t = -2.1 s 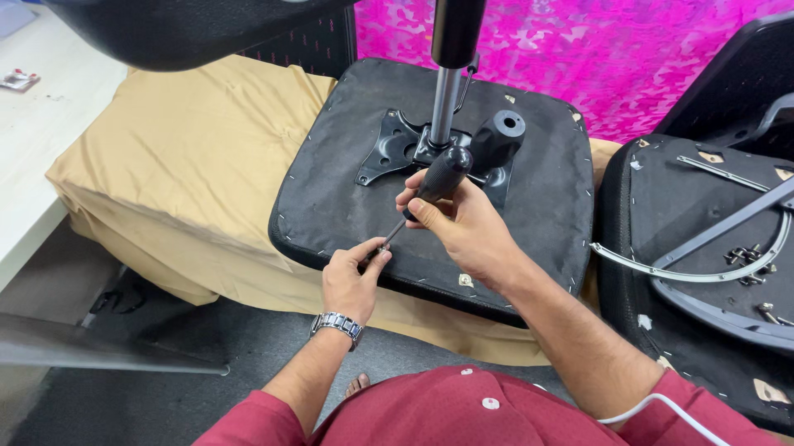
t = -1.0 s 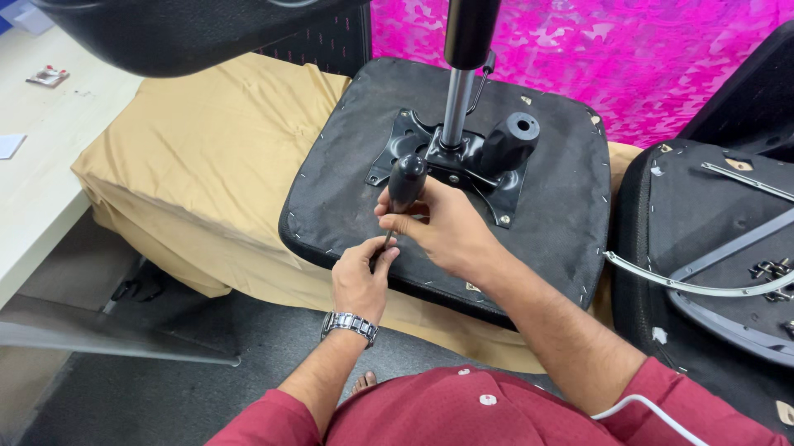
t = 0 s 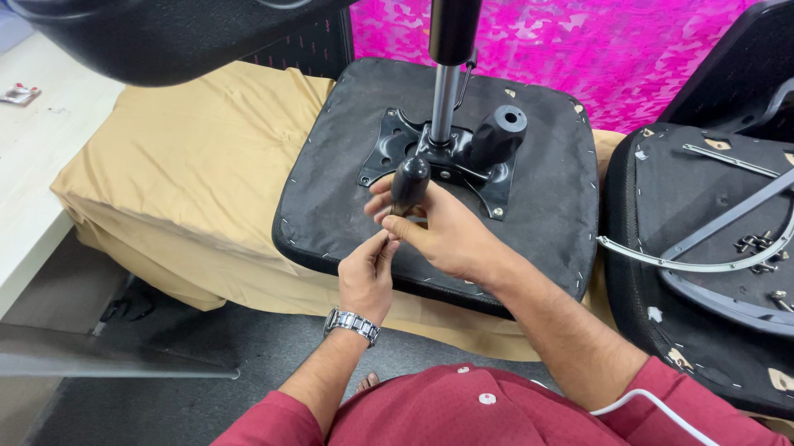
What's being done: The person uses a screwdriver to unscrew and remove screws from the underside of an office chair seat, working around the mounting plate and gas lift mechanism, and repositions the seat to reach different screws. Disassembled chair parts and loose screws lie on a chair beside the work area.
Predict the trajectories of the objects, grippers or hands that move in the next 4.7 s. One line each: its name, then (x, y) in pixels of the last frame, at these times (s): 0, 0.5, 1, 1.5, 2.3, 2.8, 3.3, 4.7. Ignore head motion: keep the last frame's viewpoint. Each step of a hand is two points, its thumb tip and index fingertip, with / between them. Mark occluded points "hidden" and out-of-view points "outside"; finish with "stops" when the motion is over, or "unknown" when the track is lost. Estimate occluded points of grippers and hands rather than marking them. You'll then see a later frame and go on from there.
black-handled screwdriver: (403, 204) (404, 208) (391, 202) (398, 211) (376, 215) (407, 212) (387, 209) (412, 202)
right hand: (385, 226)/(379, 198) (378, 221)/(386, 213) (378, 226)/(370, 204) (376, 233)/(385, 207) (369, 236)/(359, 208) (379, 226)/(382, 211) (379, 231)/(373, 207) (388, 220)/(394, 205)

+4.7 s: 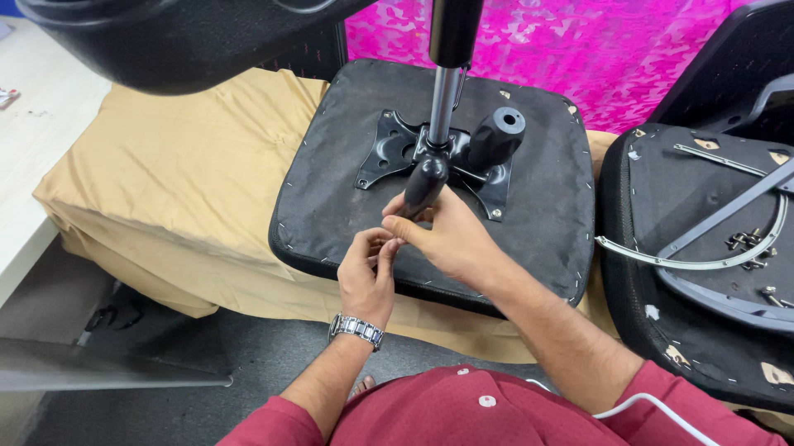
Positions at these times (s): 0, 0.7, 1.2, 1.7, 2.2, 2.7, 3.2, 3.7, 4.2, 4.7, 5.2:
black-handled screwdriver: (414, 204) (399, 211) (400, 215) (386, 216) (412, 212) (404, 216) (392, 212) (408, 219) (411, 214) (407, 216) (382, 213)
right hand: (391, 223)/(397, 208) (387, 238)/(376, 209) (377, 233)/(389, 211) (377, 237)/(371, 217) (388, 235)/(382, 206) (382, 238)/(386, 223) (379, 241)/(371, 212) (380, 234)/(387, 224) (385, 235)/(375, 217) (378, 233)/(382, 225) (381, 239)/(367, 216)

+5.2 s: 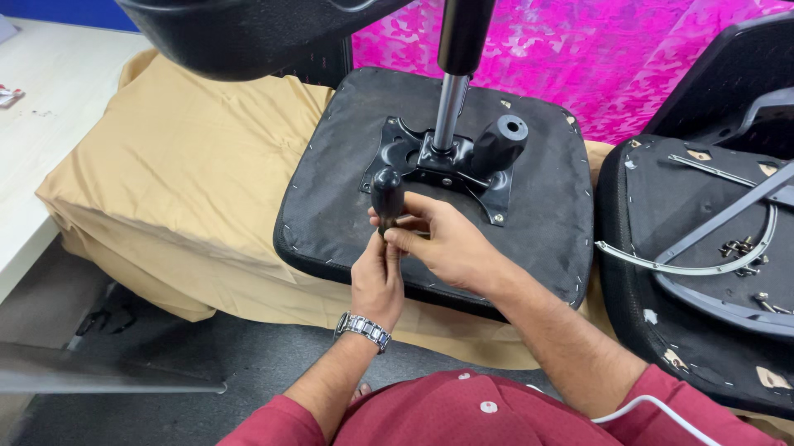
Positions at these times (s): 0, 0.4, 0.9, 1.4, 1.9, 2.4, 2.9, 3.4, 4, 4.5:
black-handled screwdriver: (387, 214) (392, 219) (416, 213) (411, 214) (406, 214) (410, 217) (398, 214) (407, 221) (403, 216) (419, 216)
right hand: (387, 239)/(374, 216) (385, 242)/(377, 221) (392, 231)/(387, 207) (394, 230)/(399, 210) (392, 237)/(385, 210) (392, 234)/(395, 213) (394, 241)/(386, 213) (384, 237)/(394, 219) (393, 233)/(388, 212) (392, 241)/(390, 214)

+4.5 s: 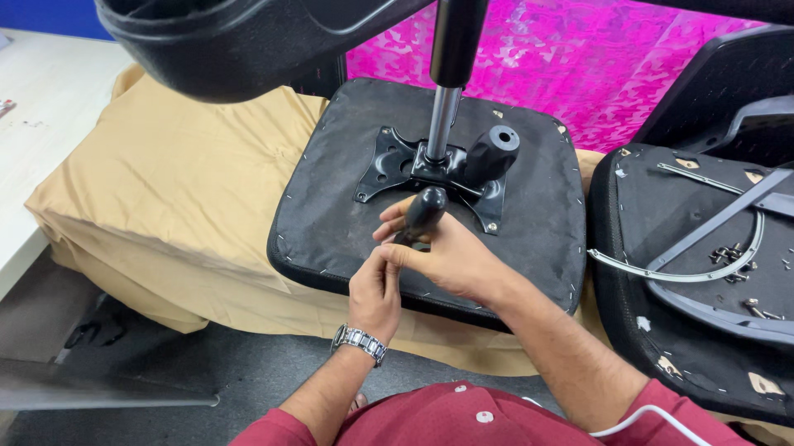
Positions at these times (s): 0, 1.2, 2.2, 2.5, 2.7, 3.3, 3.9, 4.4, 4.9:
black-handled screwdriver: (414, 227) (399, 219) (399, 222) (402, 217) (407, 221) (412, 221) stops
right hand: (388, 252)/(386, 225) (388, 240)/(383, 219) (381, 241)/(381, 223) (388, 241)/(382, 219) (390, 244)/(384, 217) (388, 240)/(401, 221) (394, 236)/(404, 218) (391, 242)/(392, 216) (395, 241)/(390, 219)

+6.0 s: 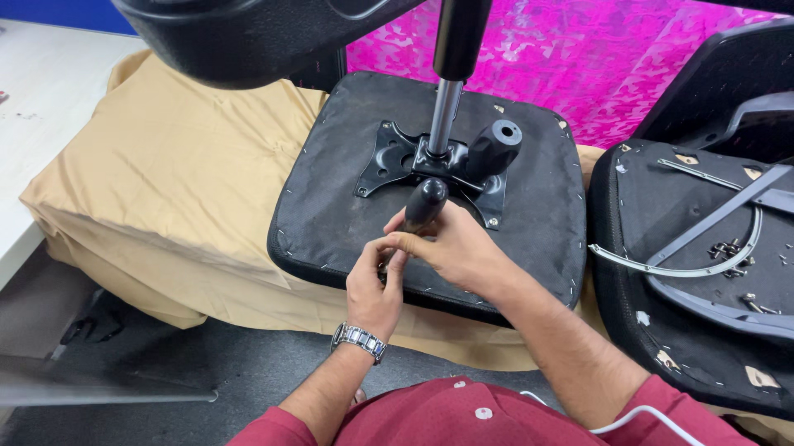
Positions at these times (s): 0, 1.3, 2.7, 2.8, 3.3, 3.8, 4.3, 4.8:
black-handled screwdriver: (417, 219) (419, 213) (414, 219) (412, 219) (408, 222) (411, 221) (396, 216) (402, 220)
right hand: (389, 240)/(390, 229) (393, 234)/(399, 215) (386, 235)/(395, 222) (389, 237)/(386, 216) (388, 244)/(401, 227) (388, 245)/(384, 219) (395, 240)/(383, 221) (389, 244)/(401, 226)

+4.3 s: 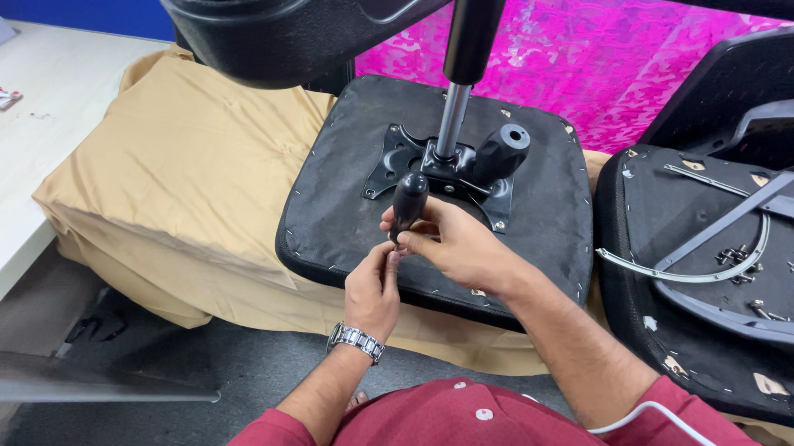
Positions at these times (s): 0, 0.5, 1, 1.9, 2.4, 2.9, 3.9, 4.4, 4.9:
black-handled screwdriver: (403, 217) (409, 221) (415, 218) (412, 213) (405, 222) (403, 231) (398, 224) (401, 237) (403, 223)
right hand: (403, 239)/(391, 221) (397, 244)/(408, 226) (393, 237)/(407, 221) (397, 240)/(394, 207) (392, 244)/(393, 221) (389, 250)/(401, 226) (390, 245)/(396, 221) (387, 253)/(407, 232) (391, 249)/(384, 219)

